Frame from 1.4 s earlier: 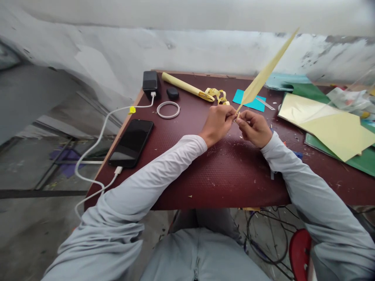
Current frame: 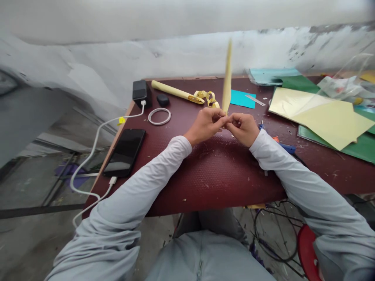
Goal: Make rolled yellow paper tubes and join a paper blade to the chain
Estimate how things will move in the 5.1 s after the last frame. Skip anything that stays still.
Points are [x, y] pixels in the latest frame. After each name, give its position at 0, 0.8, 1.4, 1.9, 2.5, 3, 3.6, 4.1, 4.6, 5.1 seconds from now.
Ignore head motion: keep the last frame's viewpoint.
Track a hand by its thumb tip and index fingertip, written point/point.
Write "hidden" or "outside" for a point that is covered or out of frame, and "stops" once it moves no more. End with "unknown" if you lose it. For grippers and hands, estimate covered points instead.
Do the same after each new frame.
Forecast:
yellow paper blade: [227, 84] [193, 76] [208, 82] [205, 79] [214, 82] [217, 81] [222, 83] [213, 81] [207, 78] [215, 77]
yellow paper chain: [208, 98] [213, 109] [215, 110] [216, 111] [214, 112] [215, 115] [219, 115] [218, 116] [217, 116] [220, 118]
left hand: [231, 119]/[228, 124] [209, 108]/[207, 113] [214, 113]/[211, 114] [217, 113]/[211, 115] [218, 116]/[217, 117] [224, 117]/[219, 119] [227, 118]/[222, 123] [226, 116]/[221, 121] [221, 109]/[220, 114] [226, 113]/[223, 119]
right hand: [223, 124]/[228, 129] [218, 127]/[212, 122] [220, 118]/[222, 121] [222, 121]/[224, 123] [219, 119]/[220, 120] [219, 118]/[223, 120] [218, 119]/[225, 122] stops

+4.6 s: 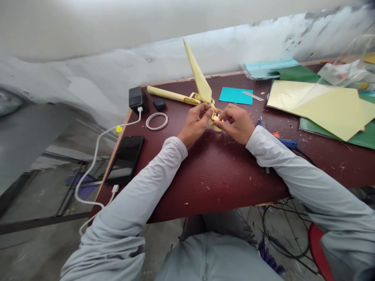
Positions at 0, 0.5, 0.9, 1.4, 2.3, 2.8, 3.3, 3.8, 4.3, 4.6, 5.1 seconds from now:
yellow paper blade: [199, 78] [207, 77] [208, 76] [222, 80] [245, 83] [243, 83] [247, 84] [249, 80] [246, 79] [250, 83] [243, 93]
yellow paper chain: [213, 116] [217, 118] [215, 118] [216, 116] [212, 106] [210, 105] [209, 105] [208, 106] [215, 128] [215, 126] [203, 105]
blue hot glue gun: [287, 143] [287, 143] [287, 143] [287, 143] [287, 143] [287, 143] [287, 143] [287, 143] [287, 143] [278, 140] [267, 137]
left hand: [216, 108]/[216, 114] [221, 112]/[219, 118] [222, 112]/[219, 117] [222, 114]/[217, 120] [227, 125]/[225, 115] [223, 120]/[222, 115] [225, 119]/[223, 117] [225, 119]/[223, 116] [227, 121]/[220, 115] [225, 121]/[220, 116] [222, 119]/[221, 121]
right hand: [214, 123]/[221, 123] [215, 119]/[222, 123] [214, 120]/[222, 124] [217, 116]/[222, 119] [227, 106]/[227, 110] [223, 114]/[224, 112] [223, 114]/[225, 114] [223, 112]/[228, 116] [227, 108]/[228, 117] [232, 104]/[231, 119] [277, 148]/[271, 134]

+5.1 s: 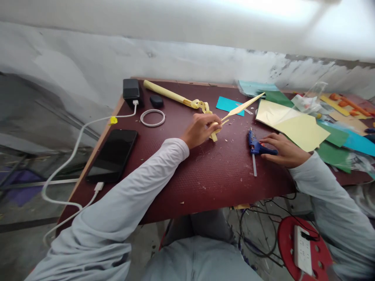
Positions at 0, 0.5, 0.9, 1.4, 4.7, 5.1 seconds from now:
yellow paper blade: [243, 106] [243, 103] [241, 104] [247, 100] [249, 96] [250, 92]
blue hot glue gun: [255, 145] [283, 132] [259, 124] [256, 129] hidden [254, 137]
right hand: [262, 156]/[258, 143] [287, 141]/[278, 134] [252, 130]/[251, 131] [245, 134]/[249, 135] unknown

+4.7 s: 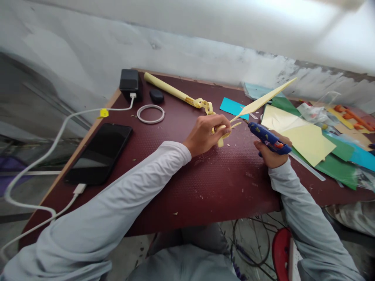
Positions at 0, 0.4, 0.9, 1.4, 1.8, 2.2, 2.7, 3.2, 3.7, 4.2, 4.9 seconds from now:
yellow paper blade: [261, 101] [262, 96] [272, 96] [272, 101] [280, 105] [283, 109] [284, 111] [284, 113] [283, 112] stops
blue hot glue gun: hidden [259, 145] [265, 149] [276, 157] stops
left hand: [230, 129]/[229, 130] [228, 128]/[228, 128] [233, 129]/[231, 129] [236, 132]/[231, 132] [236, 131]/[237, 125] [237, 132]/[237, 128] stops

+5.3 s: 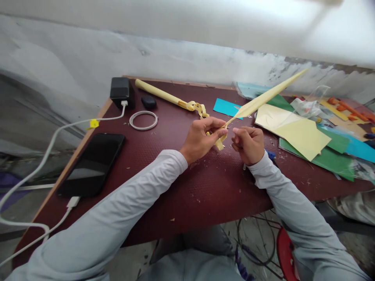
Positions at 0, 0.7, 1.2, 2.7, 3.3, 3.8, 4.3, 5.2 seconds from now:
yellow paper blade: [264, 98] [253, 79] [249, 91] [259, 101] [262, 105] [256, 104] [243, 98] [261, 111]
yellow paper chain: [202, 112] [212, 138] [214, 131] [203, 112] [201, 110] [205, 128] [203, 125] [199, 110]
left hand: [229, 132]/[226, 126] [222, 127]/[223, 116] [222, 137]/[223, 120] [221, 128]/[226, 123] [218, 128]/[225, 123] [216, 126]/[221, 122] [214, 124]/[214, 120] [218, 130]/[225, 125]
right hand: [233, 128]/[240, 143] [231, 115]/[236, 118] [231, 116]/[236, 122] [233, 118]/[236, 124] [233, 120]/[236, 124] [238, 117]/[242, 127] unknown

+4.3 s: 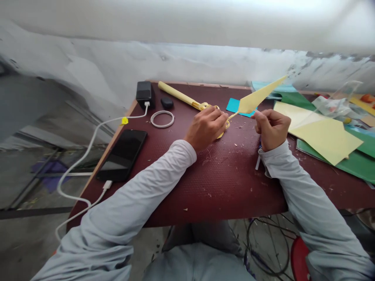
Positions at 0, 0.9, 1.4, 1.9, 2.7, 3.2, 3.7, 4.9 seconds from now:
yellow paper blade: [258, 97] [277, 110] [281, 115] [277, 114] [271, 114] [271, 113] [273, 114] [259, 122]
yellow paper chain: [217, 123] [214, 109] [214, 109] [223, 122] [222, 123] [206, 109] stops
left hand: [228, 122]/[228, 118] [231, 128]/[239, 124] [230, 127]/[241, 122] [237, 128]/[237, 112] [234, 127]/[235, 119] [234, 127]/[235, 125] stops

